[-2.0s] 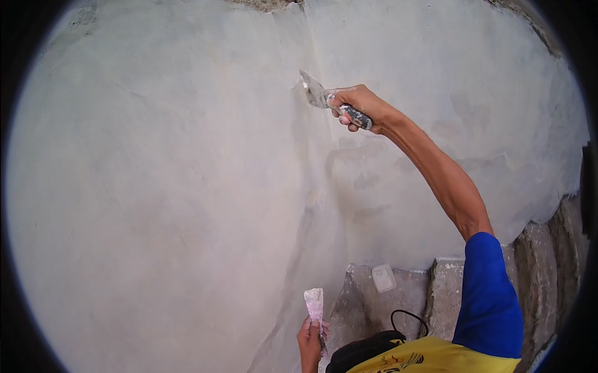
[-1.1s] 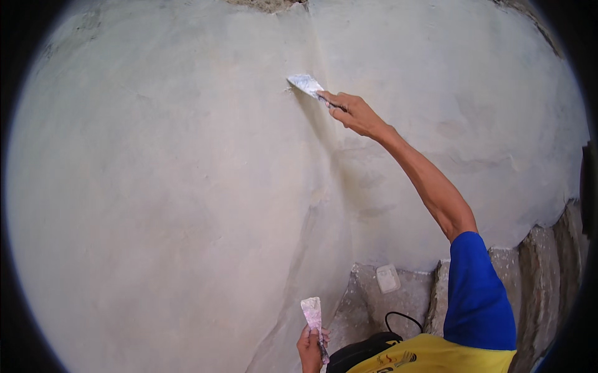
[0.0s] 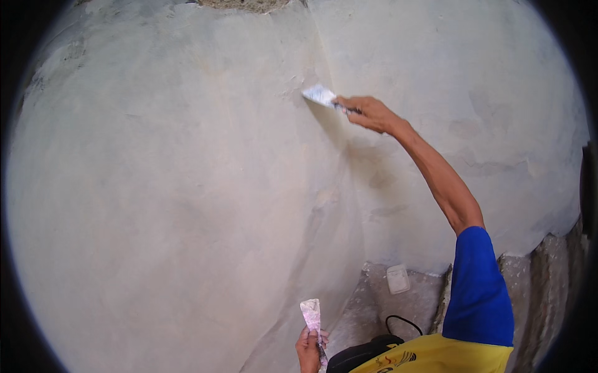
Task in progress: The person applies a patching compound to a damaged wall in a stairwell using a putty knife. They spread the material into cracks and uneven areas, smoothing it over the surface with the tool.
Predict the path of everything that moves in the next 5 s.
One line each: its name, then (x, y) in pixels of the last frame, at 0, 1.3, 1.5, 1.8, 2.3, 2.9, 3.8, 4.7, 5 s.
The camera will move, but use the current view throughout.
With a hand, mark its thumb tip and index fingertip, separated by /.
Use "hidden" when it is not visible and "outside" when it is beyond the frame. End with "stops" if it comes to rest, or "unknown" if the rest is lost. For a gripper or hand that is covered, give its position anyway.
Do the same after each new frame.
wide putty knife with dark handle: (335, 103) (308, 103) (329, 115) (326, 93) (315, 106) (333, 98) (323, 120) (314, 145) (346, 77)
right hand: (353, 116)/(336, 102) (337, 113)/(309, 99) (353, 124)/(329, 111) (347, 110)/(328, 92) (331, 129)/(314, 106) (331, 96)/(334, 104) (326, 130)/(321, 107) (313, 146)/(314, 154) (344, 75)/(348, 82)

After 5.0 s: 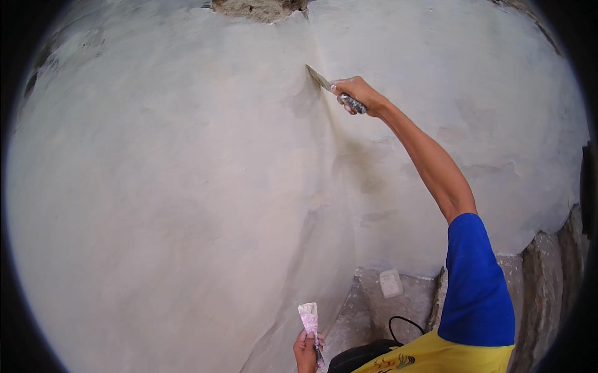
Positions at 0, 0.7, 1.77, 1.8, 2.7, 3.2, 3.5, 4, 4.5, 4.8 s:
wide putty knife with dark handle: (336, 91) (315, 137) (323, 136) (324, 138) (361, 172) (374, 279) (369, 272) (366, 279) (358, 272) (362, 257)
narrow pink-stained putty knife: (312, 331) (314, 333) (310, 334) (310, 334) (313, 331) (305, 334) (296, 333) (287, 355) (297, 352) (304, 349)
left hand: (311, 335)/(316, 330) (314, 336)/(319, 332) (311, 335)/(316, 331) (310, 335)/(315, 331) (311, 333)/(318, 329) (304, 337)/(308, 333) (296, 335)/(300, 332) (290, 358)/(294, 356) (298, 355)/(300, 354) (305, 354)/(307, 353)
right hand: (335, 90)/(338, 96) (333, 146)/(315, 132) (340, 139)/(326, 129) (341, 144)/(327, 135) (365, 173)/(354, 171) (380, 273)/(372, 281) (372, 263)/(365, 276) (368, 273)/(363, 282) (363, 270)/(353, 277) (363, 260)/(354, 262)

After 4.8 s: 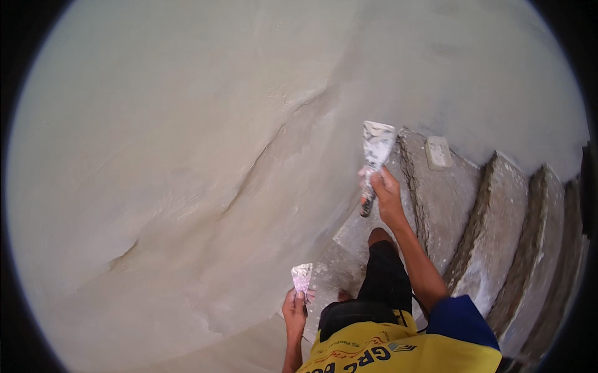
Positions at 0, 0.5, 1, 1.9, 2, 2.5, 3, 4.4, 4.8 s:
wide putty knife with dark handle: (374, 166) (352, 126) (337, 171) (354, 190) (351, 194) (302, 236) (339, 209) (361, 279) (354, 276)
narrow pink-stained putty knife: (302, 285) (307, 288) (321, 285) (327, 288) (327, 288) (329, 291) (332, 291) (329, 270) (336, 275)
left hand: (302, 292)/(307, 290) (305, 294)/(310, 291) (320, 291)/(324, 289) (324, 293)/(329, 291) (325, 294)/(330, 291) (327, 297)/(332, 295) (329, 296)/(334, 294) (327, 284)/(327, 273) (329, 287)/(332, 279)
right hand: (373, 171)/(363, 171) (347, 139)/(359, 110) (334, 184)/(338, 160) (348, 193)/(351, 179) (344, 198)/(349, 183) (297, 246)/(309, 223) (332, 215)/(337, 194) (363, 282)/(364, 288) (357, 279)/(356, 282)

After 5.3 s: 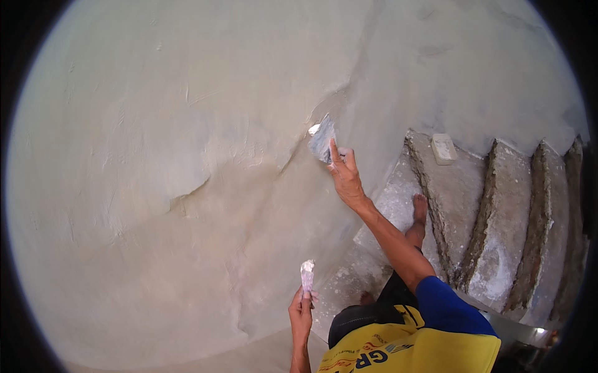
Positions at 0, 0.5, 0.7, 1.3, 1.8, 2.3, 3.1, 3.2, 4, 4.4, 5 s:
wide putty knife with dark handle: (329, 151) (357, 170) (341, 150) (309, 165) (358, 131) (316, 184) (362, 128) (353, 131) (345, 145) (353, 150) (325, 198)
narrow pink-stained putty knife: (306, 284) (309, 284) (313, 288) (311, 289) (314, 288) (313, 292) (315, 295) (314, 296) (321, 292) (316, 294) (316, 297)
left hand: (307, 293)/(310, 285) (309, 294)/(312, 286) (313, 297)/(317, 290) (311, 298)/(315, 291) (314, 296)/(318, 290) (312, 300)/(316, 294) (315, 303)/(318, 297) (315, 303)/(318, 297) (319, 300)/(324, 295) (315, 302)/(320, 296) (315, 305)/(320, 299)
right hand: (328, 167)/(330, 141) (353, 170)/(352, 153) (335, 147)/(337, 133) (294, 177)/(316, 154) (356, 128)/(354, 119) (306, 189)/(306, 180) (357, 128)/(360, 113) (348, 132)/(355, 114) (338, 142)/(336, 140) (349, 148)/(347, 140) (330, 219)/(327, 192)

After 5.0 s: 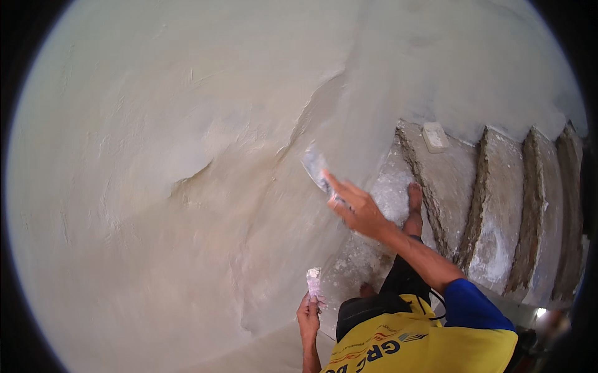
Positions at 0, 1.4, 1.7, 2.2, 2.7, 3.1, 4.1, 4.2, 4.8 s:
wide putty knife with dark handle: (326, 181) (301, 224) (369, 96) (326, 151) (316, 183) (362, 232) (371, 251) (364, 215) (316, 191)
narrow pink-stained putty knife: (314, 291) (314, 292) (313, 294) (314, 291) (316, 292) (318, 283) (322, 274) (320, 277) (308, 293)
left hand: (314, 299)/(318, 293) (313, 300)/(316, 293) (314, 302)/(317, 295) (315, 299)/(318, 292) (317, 299)/(318, 289) (313, 287)/(321, 278) (309, 294)/(317, 275) (311, 296)/(316, 279) (308, 305)/(307, 296)
right hand: (332, 204)/(328, 174) (299, 228)/(294, 200) (365, 94)/(359, 81) (327, 162)/(320, 142) (319, 199)/(312, 170) (368, 239)/(360, 239) (374, 251)/(368, 256) (369, 219)/(355, 216) (319, 208)/(318, 181)

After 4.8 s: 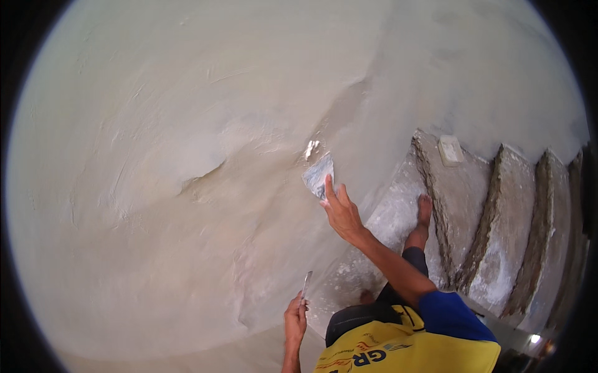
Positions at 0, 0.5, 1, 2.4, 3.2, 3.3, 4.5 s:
wide putty knife with dark handle: (325, 186) (334, 183) (315, 180) (343, 154) (349, 151) (348, 148) (314, 194)
narrow pink-stained putty knife: (305, 289) (314, 295) (311, 295) (311, 304) stops
left hand: (304, 301)/(303, 291) (313, 306)/(314, 296) (309, 305)/(310, 296) (310, 309)/(311, 302) stops
right hand: (326, 204)/(329, 176) (328, 179)/(332, 161) (305, 187)/(322, 157) (338, 154)/(342, 139) (343, 154)/(345, 140) (341, 152)/(344, 137) (311, 203)/(315, 177)

